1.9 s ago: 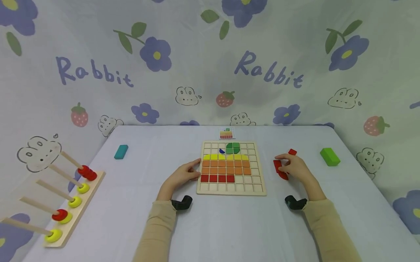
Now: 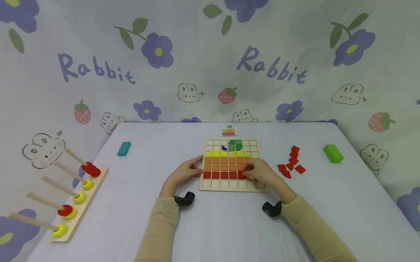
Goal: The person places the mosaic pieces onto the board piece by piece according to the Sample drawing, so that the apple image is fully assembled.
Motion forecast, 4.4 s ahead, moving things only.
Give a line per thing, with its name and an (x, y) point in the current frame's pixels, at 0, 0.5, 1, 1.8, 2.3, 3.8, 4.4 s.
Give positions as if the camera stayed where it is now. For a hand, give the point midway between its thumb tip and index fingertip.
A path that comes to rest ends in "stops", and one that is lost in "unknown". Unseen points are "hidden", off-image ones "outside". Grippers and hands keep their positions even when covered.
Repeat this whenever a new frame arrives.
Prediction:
red square tile: (300, 169) (300, 169) (300, 169) (296, 160) (269, 161) (250, 175) (250, 175)
right hand: (239, 173) (241, 172) (289, 158) (293, 162) (267, 161) (286, 170) (285, 175)

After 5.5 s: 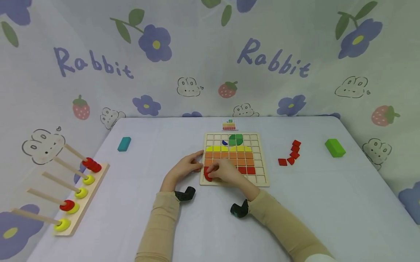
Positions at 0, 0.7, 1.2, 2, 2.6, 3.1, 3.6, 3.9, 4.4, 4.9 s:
red square tile: (295, 155) (295, 155) (295, 155) (294, 155) (272, 151) (228, 170) (216, 178) stops
right hand: (203, 176) (204, 177) (245, 155) (294, 157) (271, 149) (227, 168) (213, 179) (217, 174) (279, 145) (296, 150)

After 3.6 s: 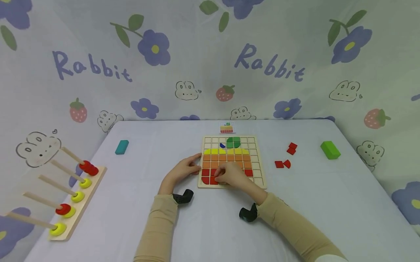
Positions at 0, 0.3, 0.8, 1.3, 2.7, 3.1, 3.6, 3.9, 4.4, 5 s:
red square tile: (291, 151) (291, 151) (291, 151) (291, 151) (234, 170) (225, 180) stops
right hand: (211, 181) (215, 176) (275, 147) (292, 152) (232, 168) (223, 181) (224, 180) (251, 164) (277, 165) (273, 165)

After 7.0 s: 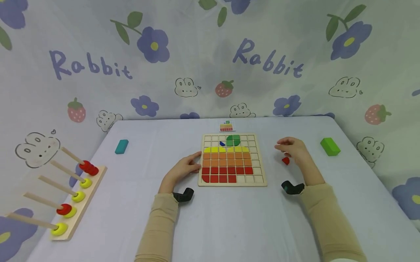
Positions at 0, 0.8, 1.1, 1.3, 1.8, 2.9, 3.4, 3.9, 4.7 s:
red square tile: hidden (291, 143) (291, 144) (290, 145) (267, 152) (241, 178) stops
red quarter-circle tile: (286, 160) (286, 160) (286, 160) (286, 160) (286, 160) (286, 160) (286, 160) (288, 158) (276, 158)
right hand: (274, 146) (291, 145) (291, 146) (290, 145) (268, 152) (246, 170) (283, 155) (282, 162) (271, 161)

